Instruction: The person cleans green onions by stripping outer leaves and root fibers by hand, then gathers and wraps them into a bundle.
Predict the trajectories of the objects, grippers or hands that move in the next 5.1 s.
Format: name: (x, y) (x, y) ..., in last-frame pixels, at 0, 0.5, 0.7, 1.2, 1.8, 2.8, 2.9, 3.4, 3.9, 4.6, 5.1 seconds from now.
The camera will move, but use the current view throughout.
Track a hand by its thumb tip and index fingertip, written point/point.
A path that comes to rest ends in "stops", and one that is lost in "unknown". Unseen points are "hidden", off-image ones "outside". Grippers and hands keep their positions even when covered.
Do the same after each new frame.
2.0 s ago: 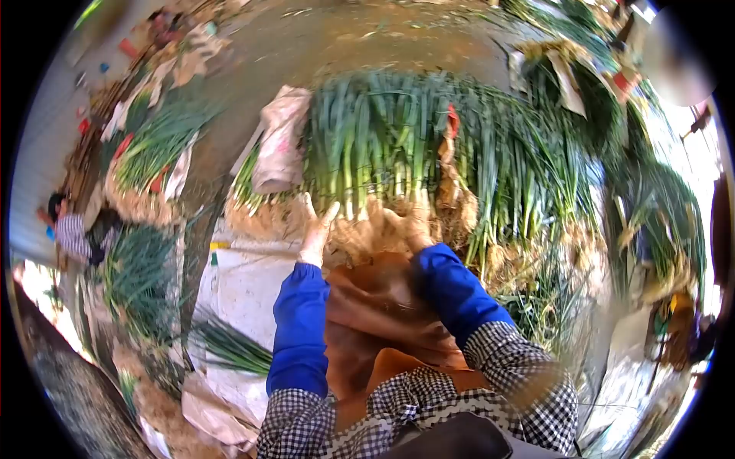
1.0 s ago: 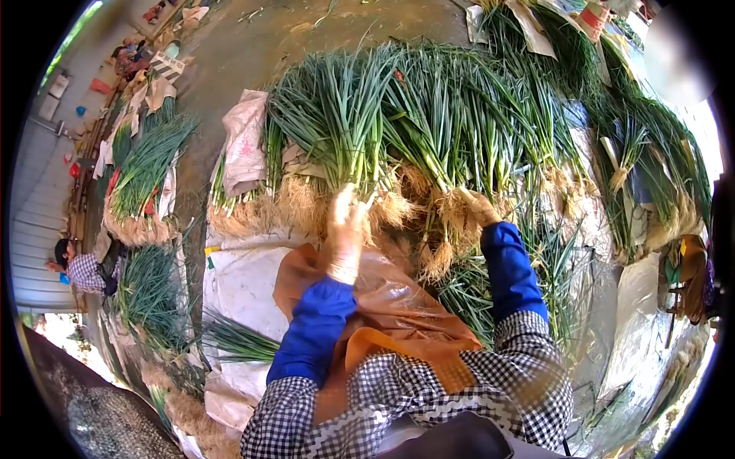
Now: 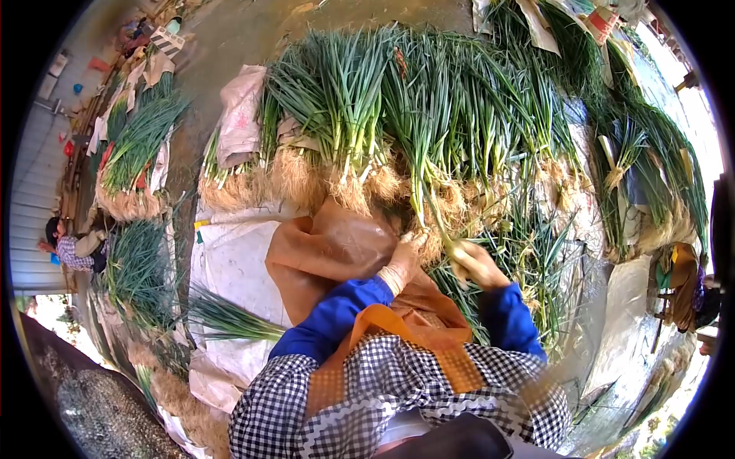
small bunch of green onions: (419, 166) (421, 169) (430, 177) (427, 180) (419, 177) (424, 177) (424, 175) (380, 158) (400, 177) stops
left hand: (425, 236)/(429, 230) (433, 247)/(431, 237) (437, 253)/(438, 247) (432, 242)/(433, 233) (430, 246)/(427, 237) (409, 237)/(422, 232) (406, 234)/(422, 228) (392, 217)/(394, 216) (425, 246)/(426, 238) (413, 243)/(416, 234) (416, 237)/(417, 226)
right hand: (459, 247)/(456, 257) (422, 207)/(430, 207) (444, 218)/(452, 225) (508, 281)/(511, 282) (435, 244)/(440, 241) (493, 274)/(496, 268) (497, 273)/(502, 268) (418, 183)/(420, 170) (413, 202)/(409, 203) (416, 202)/(411, 202) (506, 260)/(510, 257)

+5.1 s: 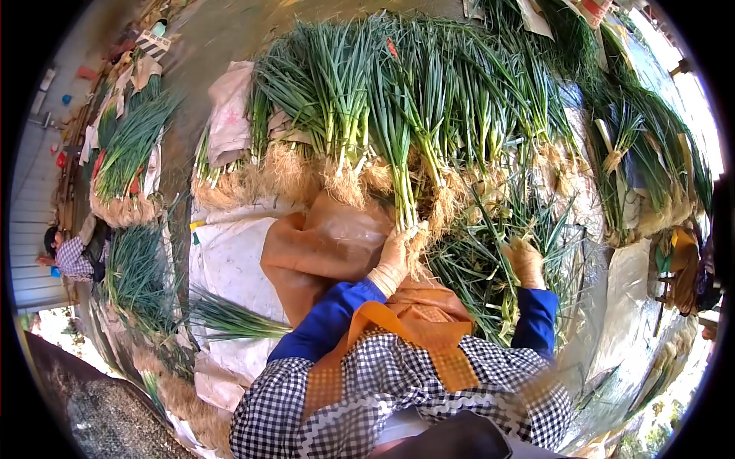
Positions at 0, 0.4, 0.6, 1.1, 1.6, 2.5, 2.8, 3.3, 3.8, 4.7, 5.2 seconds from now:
left hand: (415, 228)/(416, 216) (403, 231)/(408, 225) (405, 233)/(414, 234) (410, 228)/(413, 225) (411, 231)/(414, 222) (403, 217)/(411, 213) (421, 229)/(424, 223) (409, 231)/(418, 226) (416, 230)/(421, 227) (405, 223)/(412, 220) (406, 229)/(414, 228)
right hand: (507, 247)/(511, 245) (431, 259)/(428, 256) (445, 217)/(438, 216) (432, 232)/(430, 233) (419, 229)/(416, 223) (429, 159)/(442, 167) (425, 192)/(433, 195) (450, 242)/(450, 253) (410, 184)/(415, 180) (438, 264)/(437, 257) (410, 189)/(402, 191)

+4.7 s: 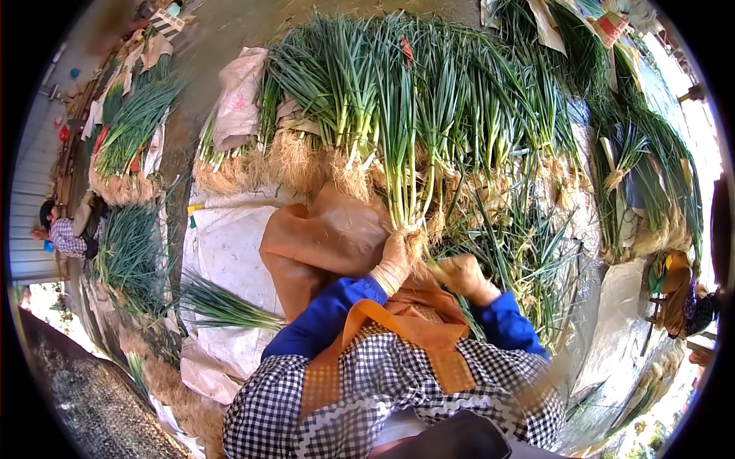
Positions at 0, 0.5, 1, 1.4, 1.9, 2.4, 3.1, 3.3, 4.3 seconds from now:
small bunch of green onions: (400, 168) (401, 162) (399, 161) (399, 156) (377, 161) (315, 183) (285, 210) (290, 220) (304, 164)
left hand: (409, 222)/(416, 219) (411, 227)/(419, 227) (403, 228)/(411, 228) (399, 227)/(406, 228) (343, 243)/(361, 230) (240, 292)/(252, 268) (197, 299)/(213, 276) (182, 310)/(201, 282) (331, 203)/(335, 195)
right hand: (438, 264)/(438, 258) (417, 188)/(409, 190) (473, 280)/(472, 268) (412, 210)/(412, 208) (423, 149)/(421, 142) (402, 172)/(402, 156) (307, 281)/(292, 256) (380, 278)/(381, 286) (463, 185)/(454, 185)

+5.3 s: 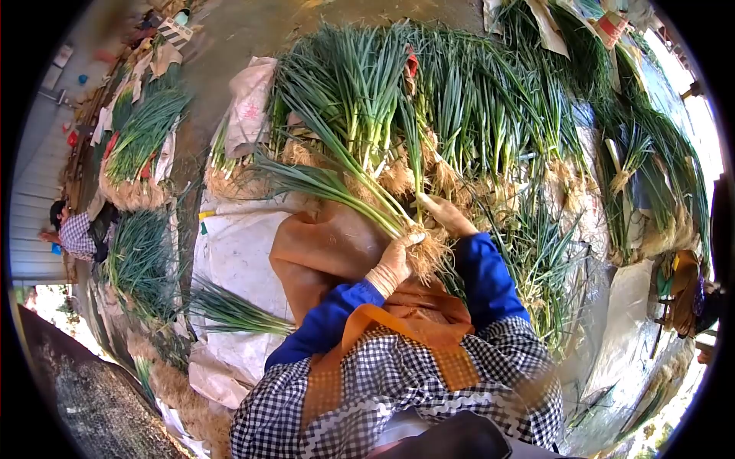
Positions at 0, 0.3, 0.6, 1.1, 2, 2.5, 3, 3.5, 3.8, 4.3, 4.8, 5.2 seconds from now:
small bunch of green onions: (354, 193) (349, 192) (354, 191) (351, 191) (351, 192) (350, 192) (354, 182) (359, 189) (368, 201) (369, 198) (373, 197) (376, 198)
left hand: (419, 236)/(425, 228) (414, 235)/(416, 228) (416, 233)/(419, 225) (422, 240)/(425, 234) (418, 233)/(420, 226) (420, 234)/(421, 226) (402, 231)/(412, 213) (415, 235)/(419, 226) (431, 255)/(434, 249) (423, 247)/(424, 238) stops
right hand: (421, 201)/(419, 199) (430, 230)/(438, 233) (472, 244)/(484, 243) (437, 200)/(433, 192) (440, 255)/(435, 249) (417, 192)/(417, 184) (487, 283)/(492, 281) (464, 212)/(460, 214) (434, 235)/(435, 233) (429, 214)/(437, 212) (460, 225)/(464, 228) (459, 231)/(461, 234)

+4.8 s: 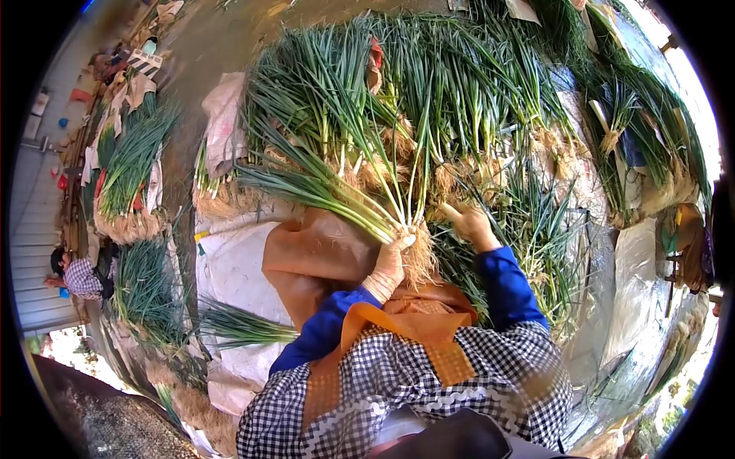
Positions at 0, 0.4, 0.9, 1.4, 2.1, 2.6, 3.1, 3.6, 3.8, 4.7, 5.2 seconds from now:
small bunch of green onions: (351, 195) (354, 195) (352, 193) (348, 192) (338, 189) (344, 188) (250, 149) (349, 199) (350, 198) stops
left hand: (412, 239)/(412, 230) (414, 239)/(414, 229) (405, 237)/(410, 225) (397, 233)/(400, 222) (380, 225)/(386, 215) (374, 230)/(386, 221) (264, 220)/(264, 187) (416, 250)/(424, 238) (420, 251)/(424, 239) (418, 238)/(420, 226) (411, 238)/(415, 226)
right hand: (446, 210)/(451, 212) (445, 216)/(448, 218) (445, 210)/(450, 196) (455, 263)/(453, 258) (456, 276)/(450, 274) (401, 228)/(400, 226) (410, 202)/(420, 206) (424, 222)/(413, 219) (422, 202)/(425, 212) (451, 246)/(454, 262) (413, 212)/(411, 209)

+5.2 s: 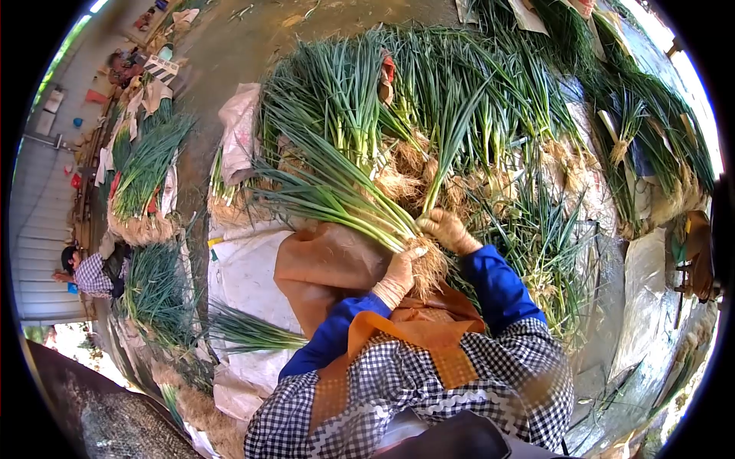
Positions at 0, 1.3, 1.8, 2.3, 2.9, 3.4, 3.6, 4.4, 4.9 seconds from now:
small bunch of green onions: (362, 204) (352, 199) (347, 200) (347, 205) (332, 195) (351, 206) (370, 212) (368, 209) (355, 207)
left hand: (422, 249)/(426, 237) (398, 239)/(406, 226) (389, 242)/(399, 231) (381, 248)/(397, 237) (354, 243)/(372, 215) (395, 255)/(407, 236) (424, 270)/(432, 258) (411, 263)/(422, 248) (401, 261)/(410, 246)
right hand: (424, 224)/(422, 221) (491, 262)/(499, 260) (417, 246)/(428, 262) (409, 235)/(401, 229) (438, 231)/(444, 232) (458, 220)/(453, 229) (438, 225)/(437, 235) (454, 249)/(450, 242) (430, 206)/(429, 214)

